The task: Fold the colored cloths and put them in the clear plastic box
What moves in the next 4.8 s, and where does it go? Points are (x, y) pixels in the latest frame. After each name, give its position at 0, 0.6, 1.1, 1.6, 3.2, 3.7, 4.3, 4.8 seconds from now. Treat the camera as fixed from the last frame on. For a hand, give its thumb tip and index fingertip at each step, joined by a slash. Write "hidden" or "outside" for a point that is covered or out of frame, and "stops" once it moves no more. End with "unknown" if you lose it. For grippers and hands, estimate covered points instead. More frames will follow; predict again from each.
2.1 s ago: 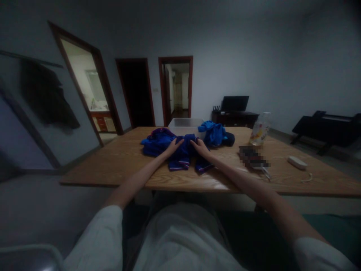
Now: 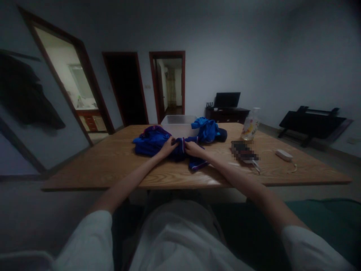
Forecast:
right hand: (183, 148)/(181, 148) (249, 146)/(253, 130) (249, 153)/(254, 139) (247, 155)/(253, 139) (245, 152)/(256, 142) unknown

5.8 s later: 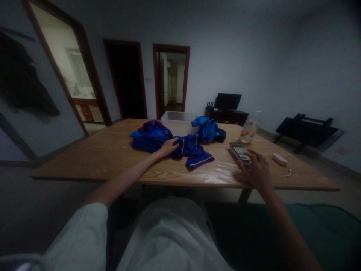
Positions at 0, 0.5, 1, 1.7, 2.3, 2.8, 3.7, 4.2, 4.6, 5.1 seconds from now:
navy blue garment with striped trim: (191, 150) (183, 147) (183, 148) stops
left hand: (179, 144)/(180, 140) (178, 130)/(180, 130) (179, 136)/(179, 132) (179, 136)/(179, 137) (179, 136)/(179, 138) (179, 138)/(179, 136) (181, 138)/(180, 138) (177, 146)/(179, 143) (179, 160)/(182, 158) (182, 138)/(183, 137)
right hand: (239, 161)/(244, 153) (180, 146)/(178, 133) (182, 142)/(178, 132) unknown

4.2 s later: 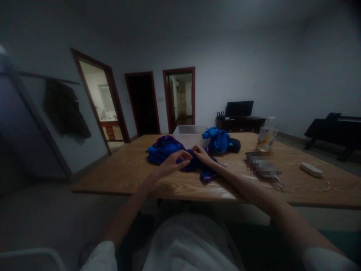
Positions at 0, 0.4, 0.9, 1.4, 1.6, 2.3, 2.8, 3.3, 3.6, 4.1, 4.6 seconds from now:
left hand: (189, 159)/(191, 157) (193, 174)/(195, 172) (194, 152)/(195, 150) (193, 151)/(193, 151) (192, 150)/(192, 150) (192, 149)/(191, 149) (192, 149)/(191, 150) (192, 149)/(192, 152) (192, 149)/(191, 149) (193, 151)/(191, 151) (193, 151)/(192, 153)

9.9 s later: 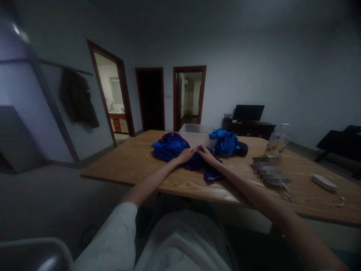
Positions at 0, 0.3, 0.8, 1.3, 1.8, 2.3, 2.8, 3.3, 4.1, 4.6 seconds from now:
right hand: (198, 151)/(197, 149) (199, 151)/(198, 149) (196, 148)/(196, 147) (203, 153)/(201, 150) (224, 168)/(217, 158) (199, 146)/(198, 145) (214, 162)/(210, 154) (232, 173)/(224, 161) (214, 160)/(211, 158) (218, 167)/(214, 163)

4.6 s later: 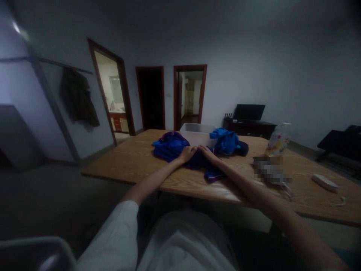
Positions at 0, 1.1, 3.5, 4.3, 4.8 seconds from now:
left hand: (197, 147)/(198, 150) (198, 149)/(198, 149) (159, 188)/(151, 208) (199, 149)/(197, 151) (199, 150)/(196, 148)
right hand: (218, 166)/(214, 162) (228, 168)/(217, 159) (198, 149)/(195, 149) (207, 153)/(203, 151) unknown

